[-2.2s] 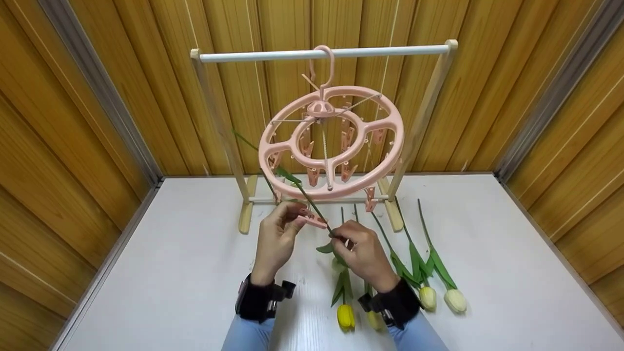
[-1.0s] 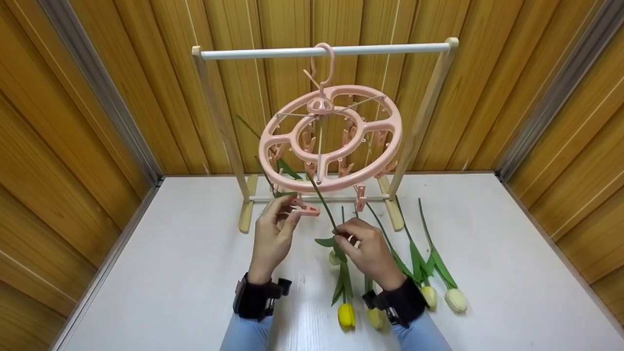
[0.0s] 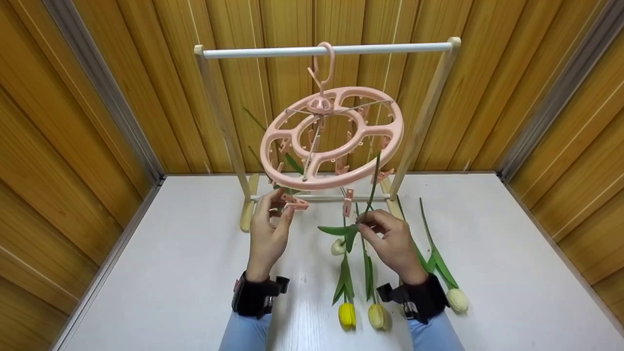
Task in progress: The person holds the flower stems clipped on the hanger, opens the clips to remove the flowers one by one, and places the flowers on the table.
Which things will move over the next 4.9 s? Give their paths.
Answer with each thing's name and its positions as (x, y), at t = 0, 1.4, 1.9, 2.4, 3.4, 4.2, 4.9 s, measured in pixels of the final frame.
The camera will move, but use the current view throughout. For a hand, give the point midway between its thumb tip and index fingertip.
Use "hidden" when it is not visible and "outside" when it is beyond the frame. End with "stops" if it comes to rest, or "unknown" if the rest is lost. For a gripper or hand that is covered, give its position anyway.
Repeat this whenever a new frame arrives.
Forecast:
white tulip with green stem: (359, 222) (367, 222) (360, 230) (351, 236) (332, 249) (324, 258) (324, 263)
right hand: (362, 227) (371, 223) (366, 226) (358, 230) (336, 245) (327, 256) (329, 261)

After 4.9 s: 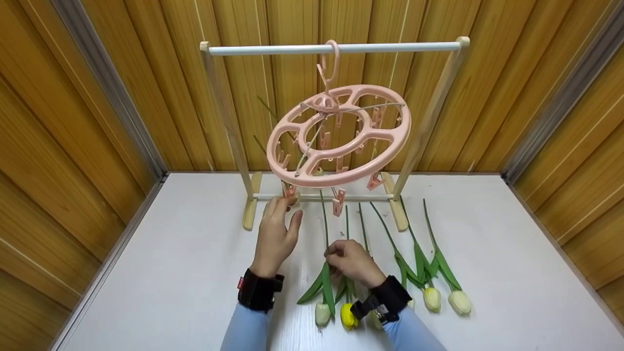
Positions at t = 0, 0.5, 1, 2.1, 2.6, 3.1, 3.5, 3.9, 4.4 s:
left hand: (304, 209) (304, 209) (303, 208) (296, 206) (292, 202) (294, 195) (304, 199) (318, 205) (312, 201)
right hand: (331, 261) (334, 261) (335, 261) (341, 261) (344, 251) (345, 244) (343, 241) (335, 236) (332, 229)

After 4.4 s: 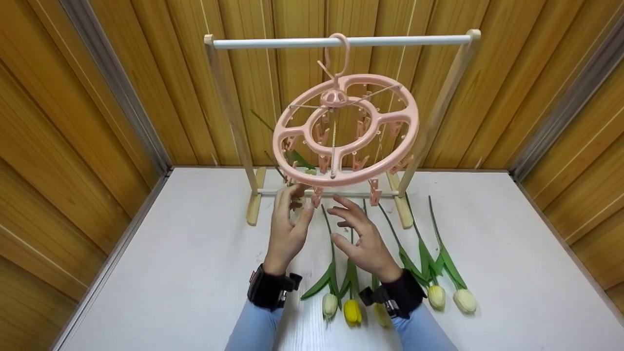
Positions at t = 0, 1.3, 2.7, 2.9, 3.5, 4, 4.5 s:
white tulip with green stem: (291, 189) (291, 189) (300, 214) (302, 218) (315, 226) (321, 228) (325, 230)
left hand: (316, 197) (328, 200) (301, 193) (307, 194) (317, 200) (320, 205) (321, 207)
right hand: (336, 225) (340, 223) (374, 218) (372, 217) (343, 229) (329, 234) (328, 234)

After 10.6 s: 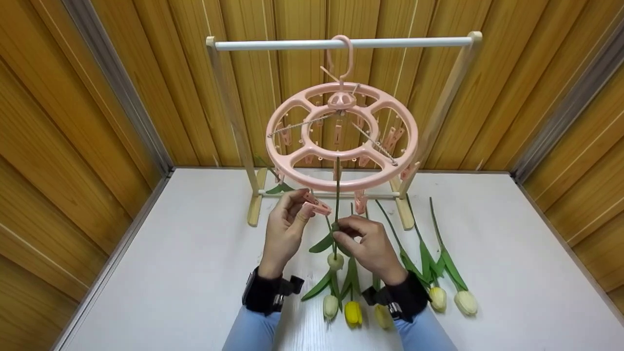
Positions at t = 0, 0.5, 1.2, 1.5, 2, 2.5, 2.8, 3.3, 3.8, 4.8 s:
white tulip with green stem: (336, 227) (341, 225) (361, 219) (366, 220) (370, 223) (356, 230) (349, 234) (339, 239) (327, 247) (303, 257)
left hand: (317, 200) (312, 197) (305, 195) (302, 196) (296, 203) (289, 208) (288, 209) stops
right hand: (338, 234) (344, 231) (364, 224) (369, 224) (373, 227) (362, 232) (354, 236) (345, 239) (331, 249) (307, 257)

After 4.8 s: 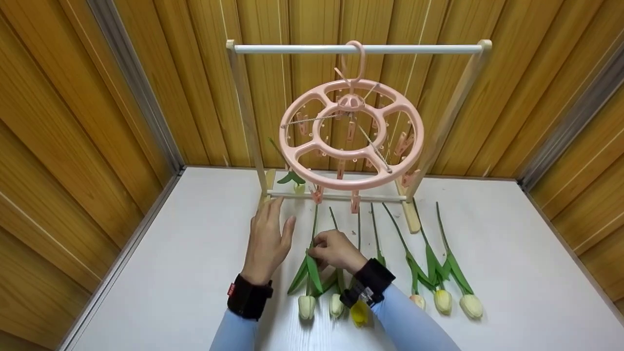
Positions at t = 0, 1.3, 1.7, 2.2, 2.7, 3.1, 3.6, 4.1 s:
left hand: (294, 210) (290, 213) (289, 213) (288, 213) (290, 210) (291, 202) (308, 192) (322, 197)
right hand: (314, 256) (314, 260) (315, 260) (320, 260) (327, 242) (336, 225) (352, 215) (360, 208)

